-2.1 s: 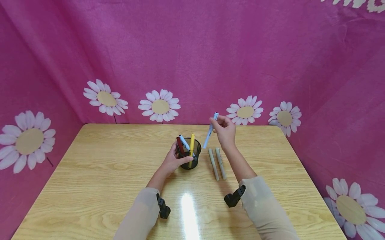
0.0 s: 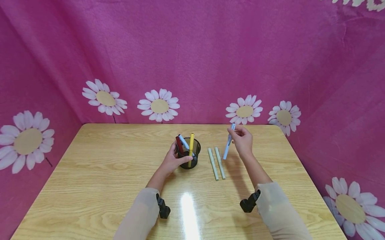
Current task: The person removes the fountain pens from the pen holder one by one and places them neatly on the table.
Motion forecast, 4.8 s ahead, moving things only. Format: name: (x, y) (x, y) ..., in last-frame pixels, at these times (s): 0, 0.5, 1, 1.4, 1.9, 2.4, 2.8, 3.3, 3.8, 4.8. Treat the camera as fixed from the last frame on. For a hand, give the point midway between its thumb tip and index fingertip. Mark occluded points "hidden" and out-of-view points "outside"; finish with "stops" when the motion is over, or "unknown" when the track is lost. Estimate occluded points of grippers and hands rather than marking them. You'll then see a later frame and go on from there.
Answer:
light blue fountain pen: (229, 141) (232, 146) (233, 150) (233, 153) (231, 157) (231, 159) (230, 159) (228, 161) stops
right hand: (231, 128) (233, 132) (233, 136) (233, 138) (230, 143) (229, 145) (228, 146) (225, 148) stops

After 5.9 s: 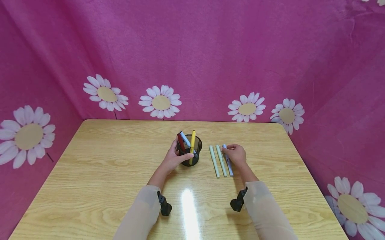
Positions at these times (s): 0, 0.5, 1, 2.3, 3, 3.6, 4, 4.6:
right hand: (226, 147) (227, 146) (227, 142) (206, 132) (199, 133) (195, 134) (195, 135) (197, 131)

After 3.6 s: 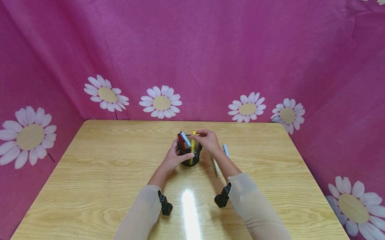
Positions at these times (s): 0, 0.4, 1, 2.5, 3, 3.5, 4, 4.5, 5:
yellow fountain pen: (192, 147) (193, 147) (195, 142) (203, 130) (207, 129) (210, 128) (215, 130) (220, 131) (225, 135)
right hand: (195, 134) (195, 135) (198, 131) (207, 117) (211, 116) (214, 115) (218, 116) (222, 118) (227, 120)

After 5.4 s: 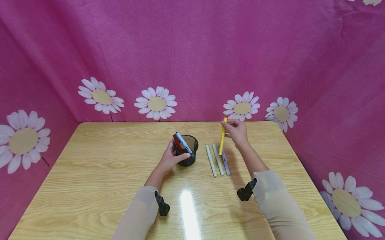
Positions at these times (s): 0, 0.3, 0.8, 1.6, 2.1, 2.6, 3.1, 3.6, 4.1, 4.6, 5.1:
yellow fountain pen: (223, 137) (225, 138) (228, 140) (232, 147) (234, 149) (235, 150) (236, 152) (236, 155) (235, 156) (234, 157) (232, 158)
right hand: (224, 122) (226, 123) (228, 126) (233, 131) (234, 134) (235, 136) (236, 138) (235, 141) (233, 141) (232, 142) (229, 145)

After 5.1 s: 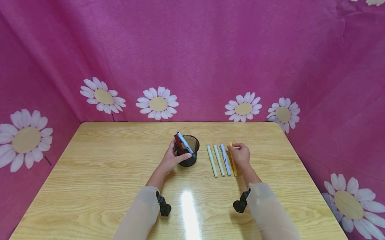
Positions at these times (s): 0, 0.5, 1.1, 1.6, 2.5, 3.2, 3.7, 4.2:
right hand: (231, 145) (229, 145) (228, 145) (228, 146) (228, 146) (231, 144) (229, 140) (222, 137)

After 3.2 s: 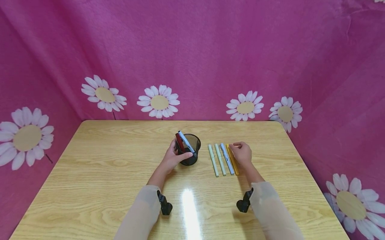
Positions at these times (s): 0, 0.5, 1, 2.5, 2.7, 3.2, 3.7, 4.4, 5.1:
right hand: (232, 144) (230, 139) (224, 136) (191, 135) (188, 135) (182, 137) (182, 137) (181, 140) (180, 142)

